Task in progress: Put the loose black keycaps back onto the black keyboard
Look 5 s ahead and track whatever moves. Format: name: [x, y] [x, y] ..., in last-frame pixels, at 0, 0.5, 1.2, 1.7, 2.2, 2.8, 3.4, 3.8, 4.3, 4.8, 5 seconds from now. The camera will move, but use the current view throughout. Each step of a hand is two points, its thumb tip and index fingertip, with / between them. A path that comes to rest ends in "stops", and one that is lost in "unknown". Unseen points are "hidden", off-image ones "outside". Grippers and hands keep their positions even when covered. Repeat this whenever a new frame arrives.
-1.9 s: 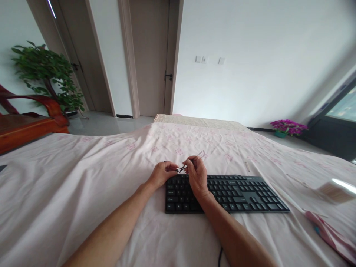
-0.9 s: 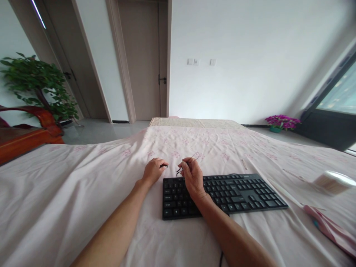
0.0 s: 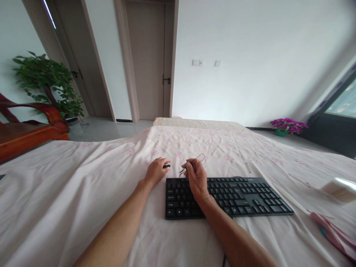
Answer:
wire keycap puller: [190, 165] [195, 166] [192, 171] [192, 173] [192, 171] [201, 163] [200, 163] [200, 164] stops
black keycap: hidden hidden hidden hidden [185, 177] [171, 163] [173, 166] stops
left hand: [168, 167]/[171, 162] [180, 170]/[183, 171] [185, 182]/[186, 179] [185, 179]/[186, 179] [184, 180]/[184, 178] [172, 163]/[173, 160] [172, 167]/[175, 165] [171, 168]/[175, 163] [168, 169]/[170, 165] [171, 168]/[171, 164] [172, 168]/[172, 166]
right hand: [189, 163]/[188, 162] [194, 162]/[193, 160] [186, 170]/[186, 168] [185, 173]/[184, 172] [187, 170]/[186, 170] [199, 161]/[198, 161] [198, 162]/[196, 162] stops

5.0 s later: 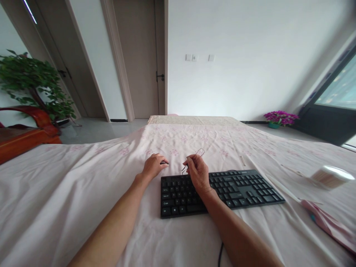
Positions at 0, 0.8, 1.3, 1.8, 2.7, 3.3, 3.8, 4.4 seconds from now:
wire keycap puller: [191, 161] [187, 164] [188, 169] [188, 171] [195, 162] stops
left hand: [167, 166]/[167, 163] [171, 166]/[171, 165] [183, 178]/[183, 174] [183, 177]/[183, 177] [169, 164]/[171, 161] [170, 166]/[173, 165] [170, 165]/[173, 164] [166, 166]/[168, 164]
right hand: [190, 158]/[188, 160] [185, 162]/[184, 160] [184, 169]/[182, 167] [184, 170]/[182, 169] [193, 163]/[192, 161] stops

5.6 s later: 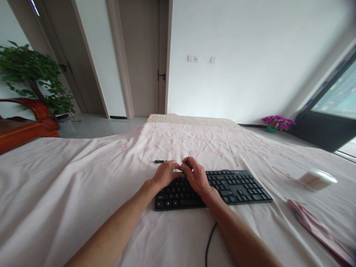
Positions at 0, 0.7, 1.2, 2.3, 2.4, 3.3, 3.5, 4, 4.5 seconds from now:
black keyboard: [211, 189] [211, 189] [211, 189] [211, 189] [211, 189] [211, 189] [211, 189] [210, 188] [193, 184]
wire keycap puller: [188, 165] [188, 168] [190, 165] [194, 161] [194, 160] [225, 155] [235, 161] [250, 167] [229, 161]
black keycap: hidden hidden [184, 171] [170, 159] stops
left hand: [183, 175]/[184, 171] [184, 173]/[181, 173] [183, 174]/[183, 171] [171, 159]/[173, 159] [171, 161]/[173, 161] [163, 170]/[162, 173] [164, 174]/[165, 169] [164, 177]/[165, 168] [147, 170]/[148, 164]
right hand: [184, 165]/[183, 163] [184, 167]/[183, 167] [187, 165]/[185, 163] [193, 160]/[191, 158] [193, 160]/[191, 158] [223, 149]/[222, 150] [235, 155]/[233, 157] [252, 162]/[249, 164] [228, 156]/[226, 158]

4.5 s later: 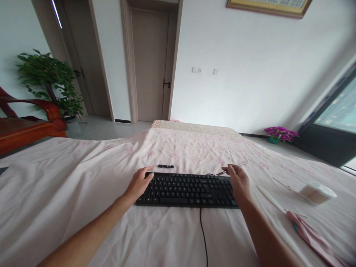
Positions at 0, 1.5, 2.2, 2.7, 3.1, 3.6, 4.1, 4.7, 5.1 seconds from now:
wire keycap puller: [229, 170] [180, 169] [182, 168] [178, 173] [175, 176] [172, 181] stops
black keycap: hidden hidden hidden hidden hidden [178, 171] [178, 163] [175, 166] [175, 166]
left hand: [152, 173]/[153, 168] [174, 174]/[173, 175] [172, 175]/[176, 167] [172, 175]/[173, 167] [160, 167]/[165, 164] [150, 166]/[154, 163] stops
right hand: [229, 165]/[227, 166] [176, 169]/[175, 168] [180, 166]/[178, 167] [175, 172]/[176, 174] [179, 177]/[176, 177] [173, 173]/[172, 171] [179, 165]/[177, 162] [179, 166]/[175, 165] [177, 166]/[174, 165]

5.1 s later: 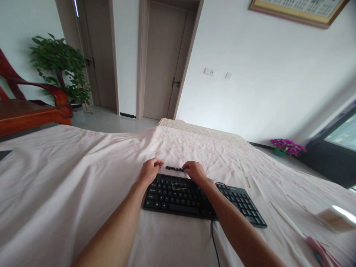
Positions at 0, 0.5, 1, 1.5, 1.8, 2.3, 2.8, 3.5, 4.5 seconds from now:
right hand: [187, 171]/[183, 169] [183, 172]/[182, 167] [183, 172]/[182, 168] [175, 169]/[175, 168] [171, 169]/[171, 163] [172, 163]/[173, 164] [176, 170]/[176, 168] [184, 172]/[180, 166] [210, 191]/[197, 189]

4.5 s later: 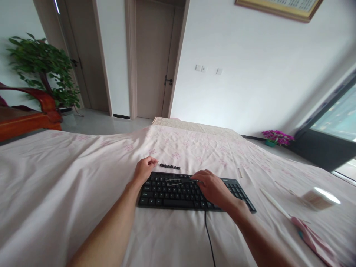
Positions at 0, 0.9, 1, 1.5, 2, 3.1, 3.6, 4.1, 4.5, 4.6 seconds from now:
wire keycap puller: [175, 182] [199, 171] [202, 167] [199, 165] [192, 165] [188, 168] [190, 169] [198, 164] [188, 171] [187, 171]
left hand: [153, 165]/[158, 163] [157, 164]/[163, 163] [160, 164]/[167, 164] [177, 171]/[183, 173] [177, 172]/[183, 170] [184, 173]/[181, 174] [185, 174]/[186, 174] [186, 180]/[188, 172] [182, 174]/[183, 160] [181, 174]/[182, 160]
right hand: [203, 184]/[190, 183] [200, 176]/[192, 169] [200, 171]/[195, 166] [201, 159]/[192, 166] [190, 161]/[188, 164] [182, 170]/[183, 170] [185, 169]/[185, 171] [196, 165]/[190, 168] [186, 172]/[186, 173] [185, 173]/[185, 174]

